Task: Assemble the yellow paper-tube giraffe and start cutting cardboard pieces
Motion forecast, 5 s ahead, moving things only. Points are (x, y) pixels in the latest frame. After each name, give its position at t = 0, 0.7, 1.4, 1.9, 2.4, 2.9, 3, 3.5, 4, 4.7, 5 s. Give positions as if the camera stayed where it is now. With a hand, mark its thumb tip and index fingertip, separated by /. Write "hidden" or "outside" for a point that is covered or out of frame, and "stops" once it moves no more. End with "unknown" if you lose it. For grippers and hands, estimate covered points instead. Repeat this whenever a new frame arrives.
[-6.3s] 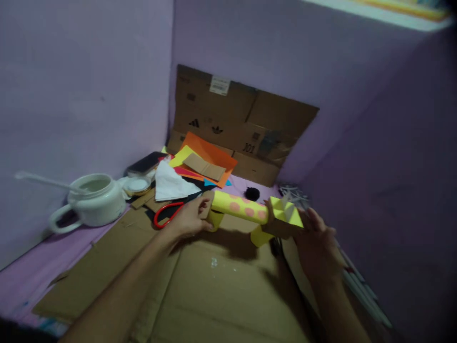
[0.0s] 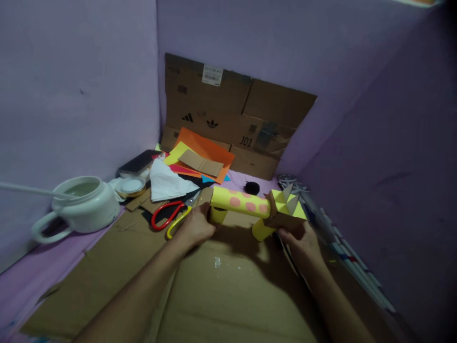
yellow paper-tube giraffe with cardboard head: (266, 210) (269, 208) (269, 203) (269, 203) (270, 204) (269, 204) (270, 204) (269, 205) (271, 205) (281, 205) (287, 206)
short yellow paper tube: (217, 215) (219, 211) (218, 207) (218, 207) (218, 208) (218, 207) (218, 207) (218, 207) (218, 208) (214, 205) (216, 198)
left hand: (216, 226)/(217, 210) (222, 222)/(220, 209) (220, 218)/(218, 204) (219, 219)/(218, 204) (219, 219)/(219, 205) (219, 219)/(218, 205) (219, 219)/(218, 204) (219, 220)/(218, 205) (220, 220)/(219, 207) (218, 217)/(217, 203) (217, 208)/(217, 194)
right hand: (278, 228)/(283, 208) (282, 223)/(282, 203) (282, 218)/(279, 200) (282, 219)/(280, 200) (283, 220)/(281, 200) (283, 220)/(280, 203) (282, 220)/(280, 203) (284, 220)/(281, 203) (285, 221)/(281, 204) (299, 212)/(278, 211) (300, 215)/(274, 217)

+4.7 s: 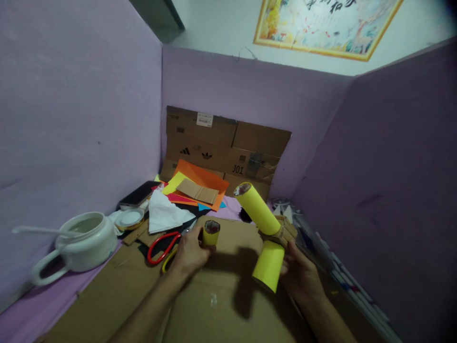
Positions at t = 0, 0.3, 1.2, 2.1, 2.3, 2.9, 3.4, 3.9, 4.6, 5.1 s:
yellow paper-tube giraffe with cardboard head: (270, 233) (274, 235) (262, 228) (217, 218) stops
short yellow paper tube: (210, 235) (211, 228) (209, 226) (226, 240) (246, 266) (238, 263) (238, 254) (238, 253) (237, 252) (239, 256)
floral-patterned hot glue gun: hidden hidden hidden (275, 228) (274, 230) (298, 223) (294, 257) (303, 246) (286, 262) (282, 261)
left hand: (213, 248)/(212, 233) (213, 238)/(213, 223) (211, 234)/(207, 220) (234, 249)/(223, 234) (245, 274)/(246, 258) (240, 272)/(239, 253) (235, 264)/(241, 248) (246, 265)/(242, 243) (229, 260)/(238, 240) (226, 264)/(242, 245)
right hand: (288, 239)/(271, 239) (289, 242)/(266, 245) (275, 235)/(267, 228) (271, 227)/(277, 237) (269, 239)/(276, 241) (296, 244)/(291, 233) (302, 280)/(290, 261) (304, 262)/(298, 263) (292, 283)/(278, 263) (286, 283)/(274, 268)

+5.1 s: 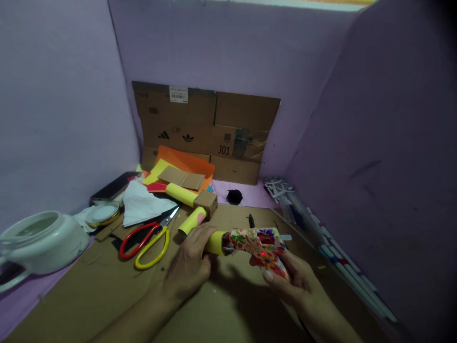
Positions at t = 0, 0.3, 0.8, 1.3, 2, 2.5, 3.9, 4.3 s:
floral-patterned hot glue gun: (260, 246) (261, 245) (260, 246) (259, 249) (257, 256) (257, 258) (259, 253) (262, 252)
right hand: (262, 269)/(252, 254) (263, 267)/(254, 255) (262, 267)/(254, 258) (261, 272)/(255, 262) (261, 277)/(253, 265) (260, 283)/(250, 259) (261, 277)/(254, 270) (261, 273)/(254, 266)

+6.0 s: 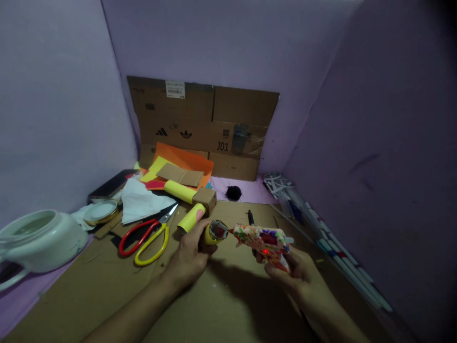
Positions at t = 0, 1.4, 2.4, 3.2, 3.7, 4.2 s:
short yellow paper tube: (214, 233) (213, 233) (214, 235) (200, 225) (163, 200) (171, 206)
floral-patterned hot glue gun: (264, 243) (264, 246) (265, 244) (264, 212) (238, 213) (217, 215)
left hand: (211, 246)/(216, 223) (210, 244)/(215, 222) (211, 248)/(219, 227) (206, 233)/(201, 215) (172, 206)/(167, 196) (174, 206)/(176, 199)
right hand: (264, 265)/(260, 261) (264, 267)/(260, 264) (264, 265)/(261, 264) (266, 213)/(269, 217) (250, 216)/(255, 213) (206, 196)/(206, 199)

